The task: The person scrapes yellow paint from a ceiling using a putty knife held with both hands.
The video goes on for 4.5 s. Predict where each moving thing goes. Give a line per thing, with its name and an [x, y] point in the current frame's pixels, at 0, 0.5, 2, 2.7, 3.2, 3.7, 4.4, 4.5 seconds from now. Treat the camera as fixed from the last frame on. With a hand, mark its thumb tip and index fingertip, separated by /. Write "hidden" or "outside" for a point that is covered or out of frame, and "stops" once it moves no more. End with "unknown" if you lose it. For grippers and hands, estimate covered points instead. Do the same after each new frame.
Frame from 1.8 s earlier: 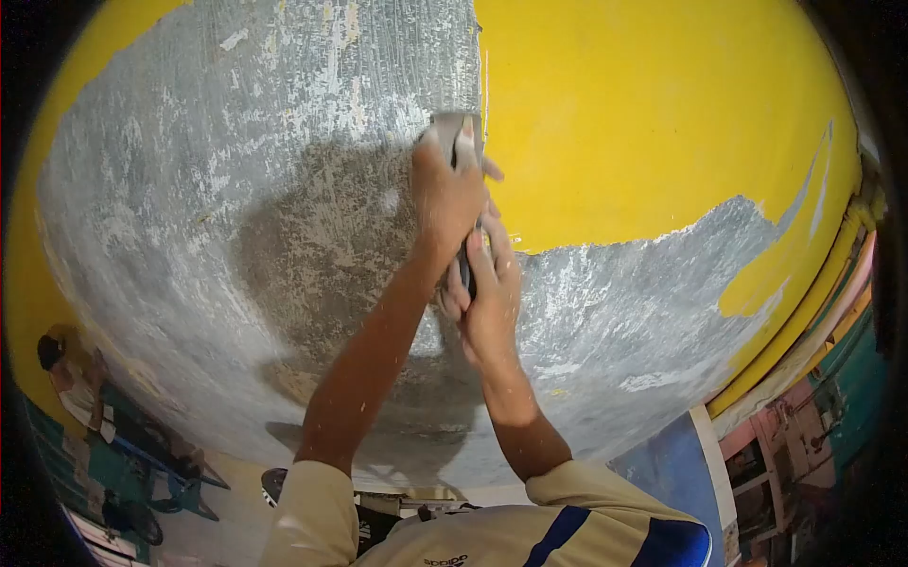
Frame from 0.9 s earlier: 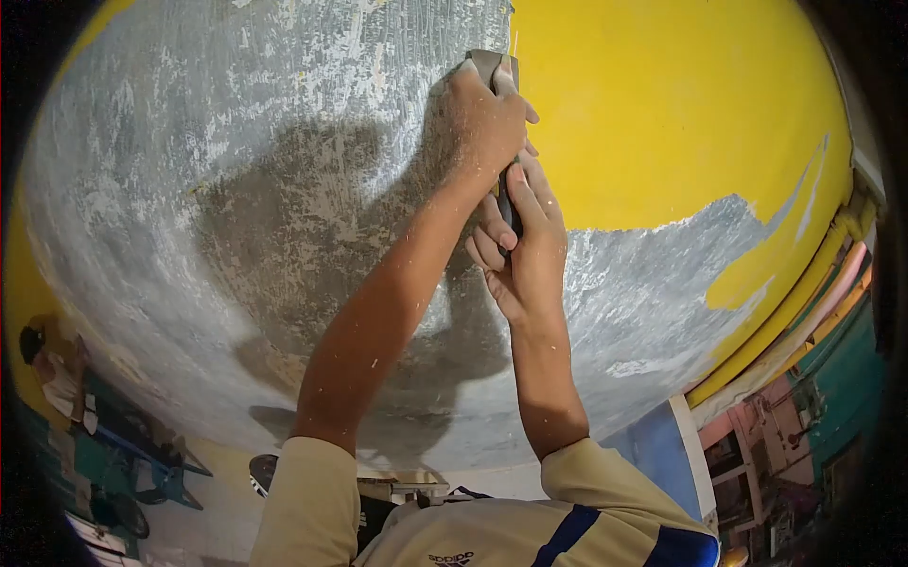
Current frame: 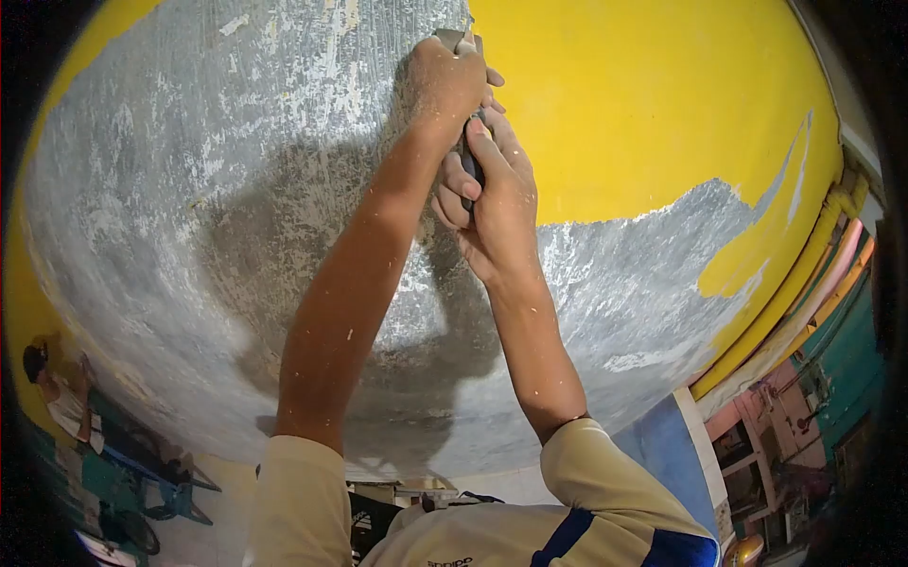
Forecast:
metal putty knife with black handle: [463, 111] [465, 107] [457, 68] [458, 47] [459, 14] outside [457, 67] [462, 65]
left hand: [476, 45]/[482, 60] [474, 41]/[480, 55] [469, 3]/[479, 19] outside/[483, 10] outside outside [462, 2]/[477, 19] [470, 6]/[484, 25]
right hand: [479, 121]/[457, 100] [486, 125]/[464, 102] [473, 75]/[450, 58] [475, 47]/[450, 33] [474, 9]/[458, 12] outside [469, 73]/[456, 48] [480, 70]/[463, 45]

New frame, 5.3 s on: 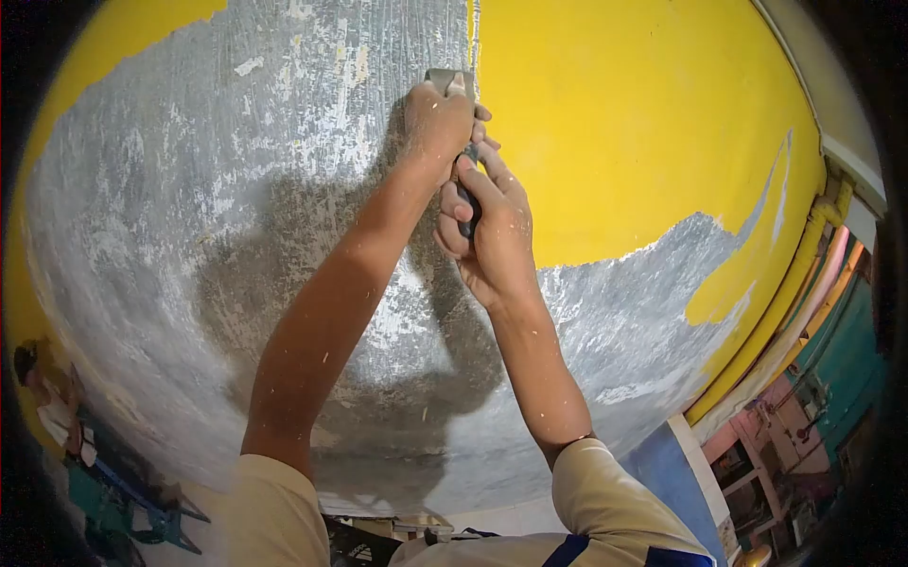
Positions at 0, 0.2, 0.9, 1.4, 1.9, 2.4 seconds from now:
metal putty knife with black handle: [458, 147] [461, 110] [467, 107] [469, 54] [470, 37] [451, 34]
left hand: [462, 79]/[478, 100] [469, 48]/[483, 69] [468, 44]/[485, 60] [470, 15]/[481, 28] outside/[487, 15] outside
right hand: [468, 158]/[455, 139] [471, 120]/[455, 106] [475, 108]/[460, 102] [475, 62]/[469, 65] [478, 37]/[471, 36] [453, 21]/[445, 22]

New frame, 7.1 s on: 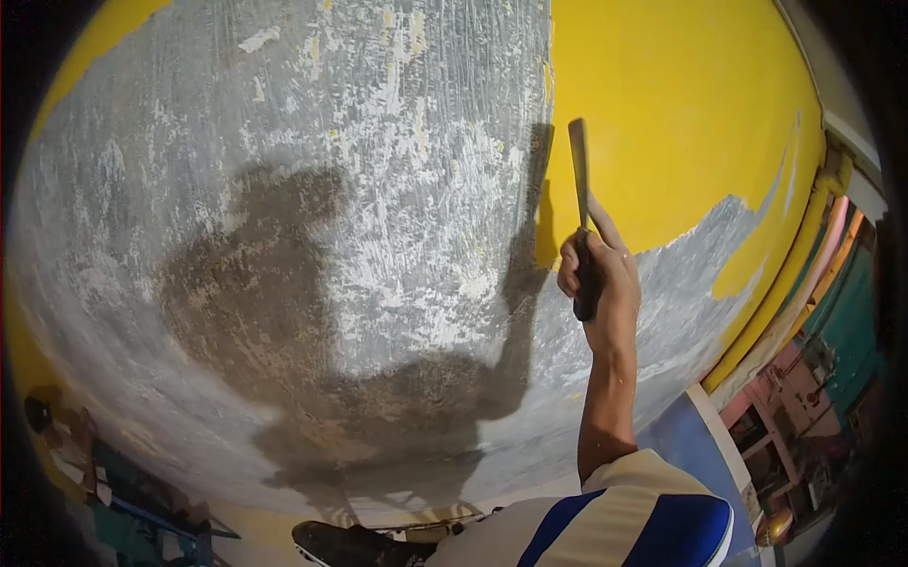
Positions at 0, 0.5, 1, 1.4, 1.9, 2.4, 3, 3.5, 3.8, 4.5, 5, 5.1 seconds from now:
metal putty knife with black handle: hidden [560, 207] [562, 202] [564, 190] [567, 195] [568, 157] [525, 460] [540, 505] [522, 486] [570, 519] [551, 492] [552, 492]

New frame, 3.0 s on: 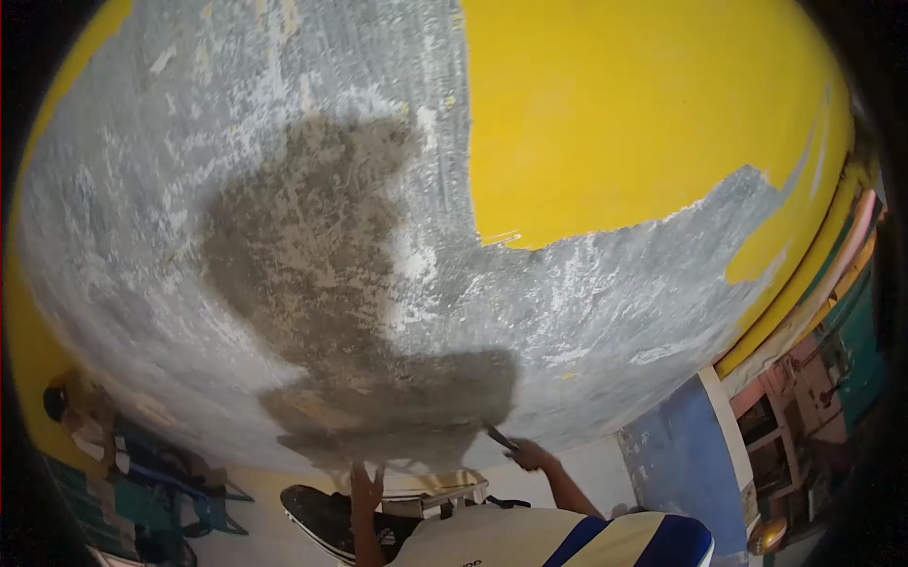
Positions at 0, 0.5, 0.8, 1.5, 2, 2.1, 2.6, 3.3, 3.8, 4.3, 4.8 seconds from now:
metal putty knife with black handle: [505, 441] [526, 486] [508, 465] [555, 504] [539, 472] [540, 473] [543, 490] [535, 486] [544, 493] [526, 479] [471, 385]
left hand: [384, 463]/[368, 449] [424, 461]/[410, 447] [468, 423]/[464, 405] [471, 164]/[465, 98] [457, 154]/[443, 120] [458, 168]/[442, 126] [434, 408]/[425, 406] [409, 438]/[399, 436] [415, 465]/[398, 467] [432, 472]/[422, 468] [465, 375]/[462, 359]
right hand: [502, 458]/[507, 459] [519, 490]/[520, 490] [503, 470]/[503, 466] [531, 480]/[533, 483] [534, 477]/[537, 480] [534, 478]/[537, 481] [536, 497]/[537, 499] [530, 490]/[531, 491] [539, 497]/[539, 499] [523, 483]/[521, 481] [487, 404]/[479, 380]

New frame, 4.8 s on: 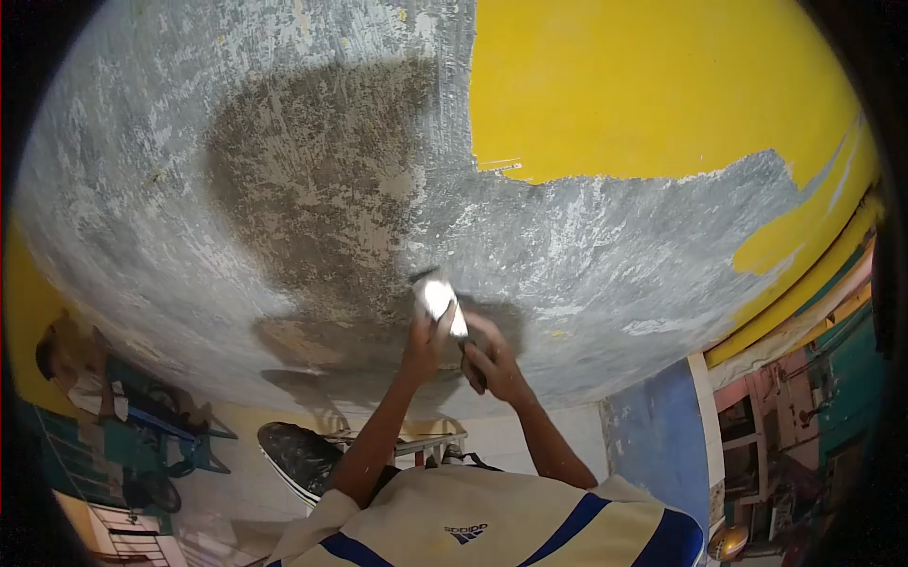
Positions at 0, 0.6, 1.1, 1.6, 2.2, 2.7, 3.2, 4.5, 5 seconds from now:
metal putty knife with black handle: [454, 326] [471, 256] [467, 244] [462, 257] [464, 245] [463, 245] [466, 217] [468, 88] [466, 115]
left hand: [449, 314]/[448, 298] [474, 205]/[480, 201] [466, 192]/[467, 184] [465, 198]/[465, 191] [464, 178]/[474, 187] [467, 176]/[475, 175] [466, 145]/[472, 156] [466, 1]/[475, 24] [463, 20]/[482, 41]
right hand: [468, 348]/[463, 322] [484, 281]/[491, 238] [480, 268]/[489, 225] [476, 281]/[483, 234] [482, 262]/[488, 218] [479, 262]/[487, 214] [485, 235]/[487, 190] [490, 91]/[483, 58] [481, 136]/[485, 84]

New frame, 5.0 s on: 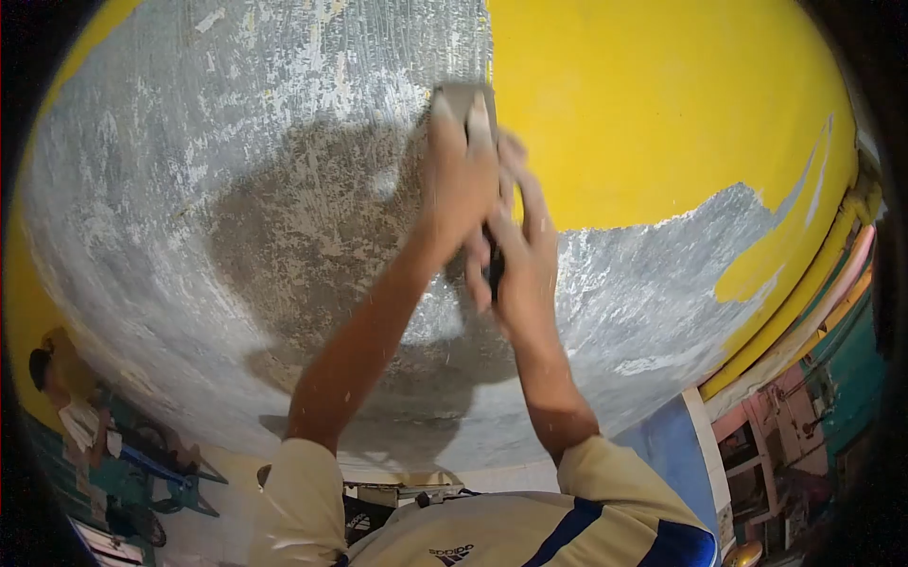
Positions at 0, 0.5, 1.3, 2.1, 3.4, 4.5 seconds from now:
metal putty knife with black handle: [480, 184] [473, 299] [472, 258] [466, 285] [477, 200] [468, 219]
left hand: [479, 105]/[491, 120] [475, 249]/[478, 247] [475, 192]/[488, 197] [472, 222]/[472, 225] [480, 127]/[485, 142] [473, 139]/[473, 153]
right hand: [493, 202]/[493, 158] [483, 328]/[490, 284] [478, 282]/[491, 238] [471, 308]/[482, 264] [482, 219]/[488, 179] [476, 228]/[487, 185]

